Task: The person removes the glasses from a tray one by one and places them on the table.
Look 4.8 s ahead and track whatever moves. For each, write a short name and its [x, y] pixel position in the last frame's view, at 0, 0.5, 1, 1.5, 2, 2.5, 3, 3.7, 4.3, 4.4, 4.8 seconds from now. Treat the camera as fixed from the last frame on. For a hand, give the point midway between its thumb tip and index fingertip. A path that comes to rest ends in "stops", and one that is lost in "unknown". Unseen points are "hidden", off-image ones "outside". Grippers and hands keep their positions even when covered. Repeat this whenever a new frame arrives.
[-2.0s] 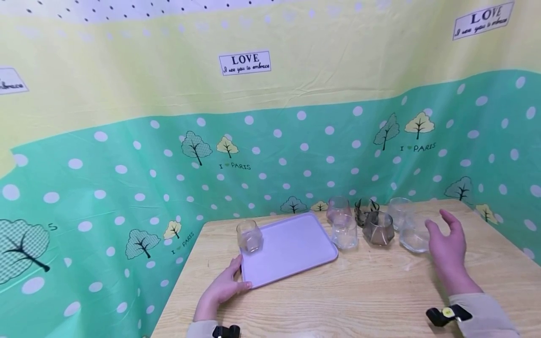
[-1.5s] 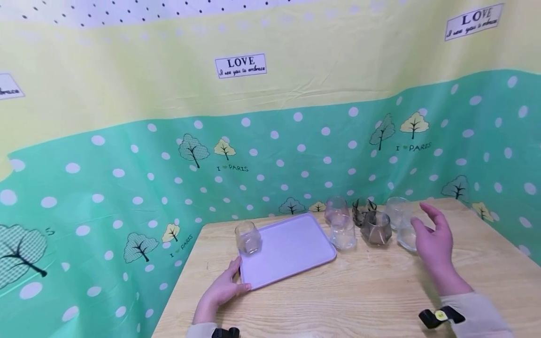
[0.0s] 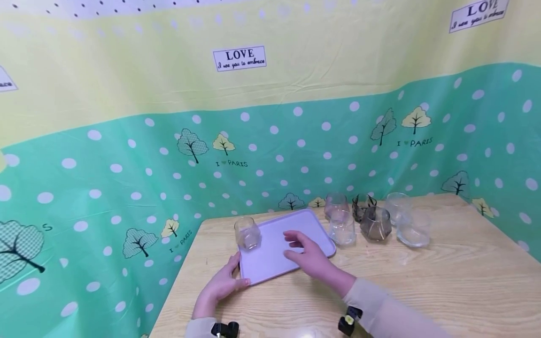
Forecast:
amber-tinted faceted glass: [248, 234] [248, 234] [248, 234] [246, 233] [246, 232] [249, 233] [249, 235] [251, 237] [253, 239] [253, 238] [258, 239]
right hand: [281, 244] [256, 236] [245, 229] [241, 227] [242, 225] [244, 230] [245, 231] [248, 233] [249, 235] [249, 235] [254, 233]

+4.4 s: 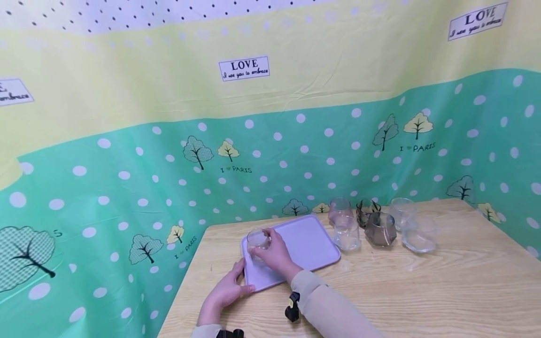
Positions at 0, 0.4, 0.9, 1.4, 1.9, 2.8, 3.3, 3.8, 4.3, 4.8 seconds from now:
amber-tinted faceted glass: [258, 244] [262, 245] [266, 250] [271, 257] [279, 258] [291, 260] [303, 259] [308, 256] [314, 255] [328, 253]
right hand: [253, 241] [258, 239] [263, 244] [268, 251] [276, 253] [290, 254] [302, 253] [308, 251] [313, 250] [328, 247]

